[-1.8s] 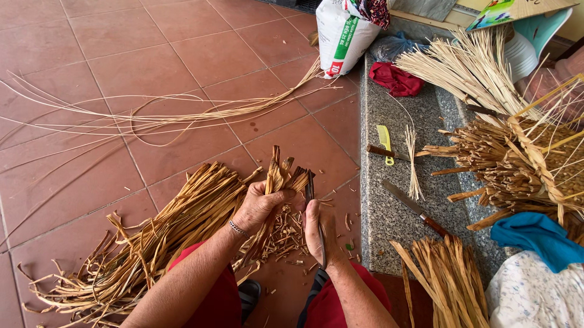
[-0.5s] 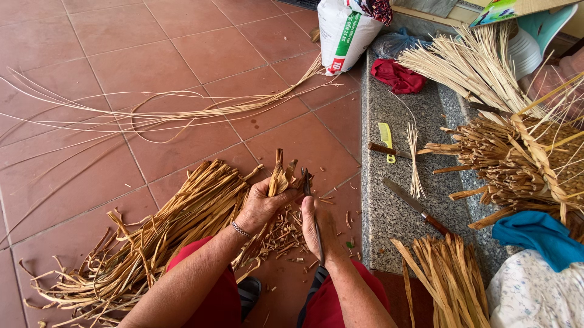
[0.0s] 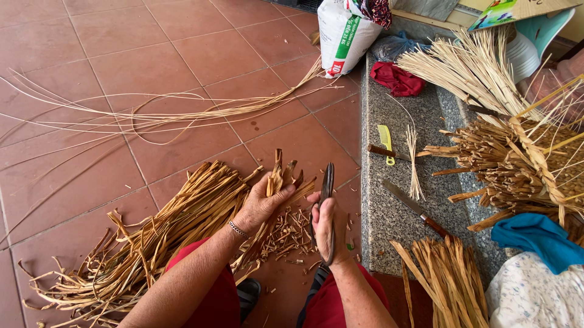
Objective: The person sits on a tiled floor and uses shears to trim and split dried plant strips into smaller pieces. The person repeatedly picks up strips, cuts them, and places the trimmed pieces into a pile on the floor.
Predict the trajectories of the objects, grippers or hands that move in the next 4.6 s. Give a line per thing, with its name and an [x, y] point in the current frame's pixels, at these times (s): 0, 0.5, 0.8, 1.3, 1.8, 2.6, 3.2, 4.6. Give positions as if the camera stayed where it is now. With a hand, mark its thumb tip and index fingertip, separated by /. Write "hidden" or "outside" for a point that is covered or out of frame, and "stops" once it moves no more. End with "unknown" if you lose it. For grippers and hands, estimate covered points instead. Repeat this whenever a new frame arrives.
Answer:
dark metal shears: [327, 206] [308, 210] [308, 211] [307, 208] [306, 210] [307, 210] [327, 200] [311, 211]
bunch of dried plant strips: [276, 191] [274, 192] [275, 193] [273, 192] [273, 192] [273, 192] [277, 196] [279, 203]
left hand: [289, 189]/[288, 182] [283, 185]/[289, 185] [288, 191]/[294, 190] [286, 188]/[291, 181] [286, 185]/[292, 187] [288, 190]/[293, 191] [293, 201]/[296, 199] [287, 202]/[290, 212]
right hand: [333, 200]/[312, 202] [302, 202]/[300, 209] [302, 203]/[300, 206] [306, 206]/[300, 211] [305, 205]/[301, 223] [305, 203]/[296, 211] [334, 196]/[314, 199] [311, 206]/[306, 217]

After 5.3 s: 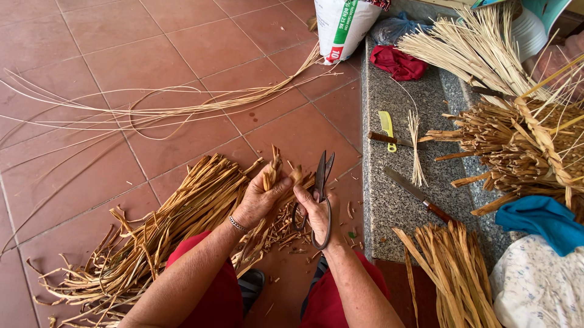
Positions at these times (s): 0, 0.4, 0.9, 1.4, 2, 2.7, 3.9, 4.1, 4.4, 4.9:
dark metal shears: [319, 193] [322, 190] [316, 192] [308, 194] [384, 193] [360, 225] [305, 321] [322, 271] [324, 251] [311, 250]
bunch of dried plant strips: [276, 190] [281, 199] [280, 202] [289, 195] [326, 191] [309, 234] [285, 181] [292, 189] [291, 197] [279, 201]
left hand: [287, 181]/[288, 178] [288, 190]/[297, 178] [296, 195]/[303, 191] [302, 212]/[298, 168] [291, 214]/[284, 207] [271, 233]/[309, 239] [297, 184]/[300, 183] [298, 194]/[304, 190] [299, 210]/[304, 206] [288, 210]/[292, 212]
right hand: [297, 190]/[301, 191] [306, 189]/[305, 192] [300, 193]/[300, 192] [280, 206]/[294, 198] [377, 172]/[377, 173] [338, 222]/[335, 221] outside/[303, 309] [317, 269]/[306, 253] [329, 246]/[308, 234] [305, 246]/[302, 235]

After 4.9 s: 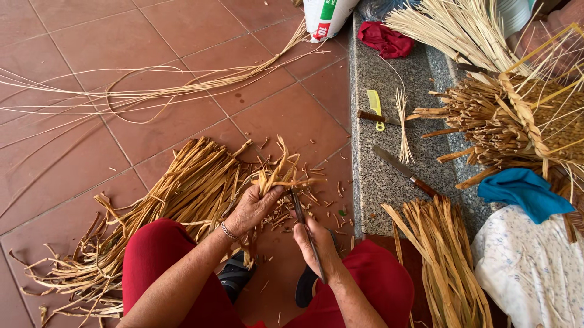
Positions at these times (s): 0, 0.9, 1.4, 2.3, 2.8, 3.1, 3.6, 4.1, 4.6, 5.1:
dark metal shears: [304, 228] [325, 222] [313, 222] [332, 214] [291, 236] [284, 231] [293, 234] [295, 230] [293, 235] [299, 224]
bunch of dried plant strips: [270, 182] [269, 193] [237, 187] [219, 190] [233, 187] [235, 190] [238, 193] [241, 194] [220, 185] [232, 194]
left hand: [280, 190]/[284, 192] [281, 201]/[286, 205] [241, 188]/[242, 195] [215, 195]/[213, 202] [242, 191]/[240, 194] [246, 193]/[243, 196] [252, 197]/[249, 199] [258, 201]/[256, 205] [232, 177]/[230, 176] [246, 198]/[252, 196]
right hand: [298, 224]/[294, 215] [324, 216]/[311, 210] [328, 212]/[297, 207] [349, 208]/[318, 198] [294, 237]/[274, 222] [286, 234]/[269, 220] [291, 228]/[280, 226] [301, 228]/[282, 223] [307, 224]/[276, 222] [307, 214]/[282, 217]

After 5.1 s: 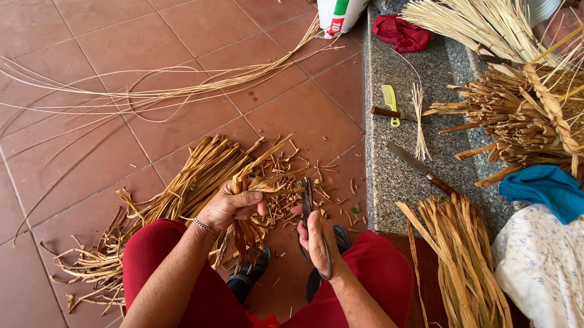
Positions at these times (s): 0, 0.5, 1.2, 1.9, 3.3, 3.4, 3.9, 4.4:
dark metal shears: [310, 220] [304, 222] [282, 224] [286, 214] [301, 222] [306, 226] [304, 214] [356, 191]
bunch of dried plant strips: [245, 190] [237, 180] [240, 174] [236, 183] [235, 161] [234, 158] [284, 167] [338, 166]
left hand: [258, 194]/[264, 192] [238, 178]/[249, 177] [247, 179]/[266, 176] [235, 201]/[256, 197] [239, 163]/[258, 158] [246, 153]/[253, 148] [298, 165]/[301, 162] [337, 184]/[337, 159]
right hand: [319, 211]/[294, 213] [293, 215]/[288, 215] [269, 231]/[282, 206] [306, 196]/[270, 207] [289, 213]/[302, 222] [293, 213]/[303, 222] [281, 210]/[299, 189] [337, 179]/[353, 174]

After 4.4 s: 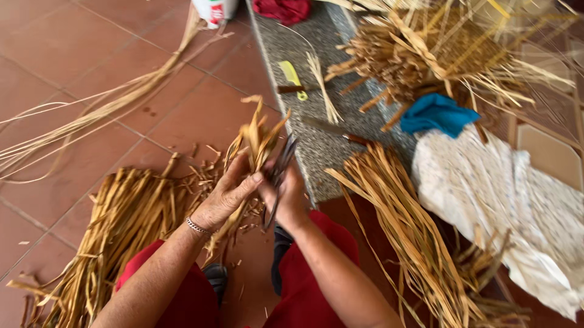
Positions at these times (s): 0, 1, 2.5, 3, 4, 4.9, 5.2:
dark metal shears: [277, 178] [422, 264] [266, 171] [270, 167] [223, 176] [217, 183] [224, 180]
bunch of dried plant strips: [253, 159] [447, 278] hidden hidden hidden hidden hidden
bunch of dried plant strips: hidden hidden [178, 252] [95, 211] [139, 200] [186, 182] [185, 181]
left hand: [257, 178]/[252, 151] [239, 177]/[239, 159] [194, 254]/[177, 250] [120, 222]/[115, 213] [157, 214]/[146, 200] [182, 174]/[197, 171] [189, 181]/[193, 175]
right hand: [255, 173]/[269, 163] [438, 255]/[436, 258] [256, 166]/[251, 166] [256, 157]/[254, 156] [203, 176]/[211, 181] [197, 195]/[198, 188] [203, 187]/[202, 181]

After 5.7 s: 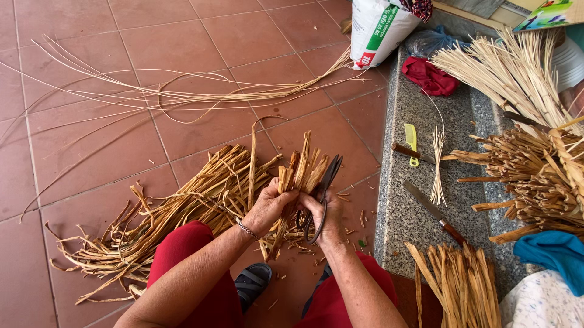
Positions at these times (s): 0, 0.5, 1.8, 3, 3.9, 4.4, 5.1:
dark metal shears: [321, 193] [317, 195] [314, 206] [310, 210] [333, 197] [316, 206] [326, 205]
bunch of dried plant strips: [297, 184] [286, 186] [269, 186] [271, 188] [278, 191] stops
left hand: [294, 192]/[300, 193] [293, 183]/[298, 179] [286, 191]/[291, 186] [283, 185]/[285, 187] [291, 197]/[291, 199] [288, 200]/[287, 209] [293, 203]/[294, 205]
right hand: [303, 196]/[305, 192] [294, 198]/[301, 190] [313, 198]/[301, 191] [307, 202]/[300, 208] [339, 188]/[319, 191] [309, 198]/[303, 184] [324, 207]/[314, 192]

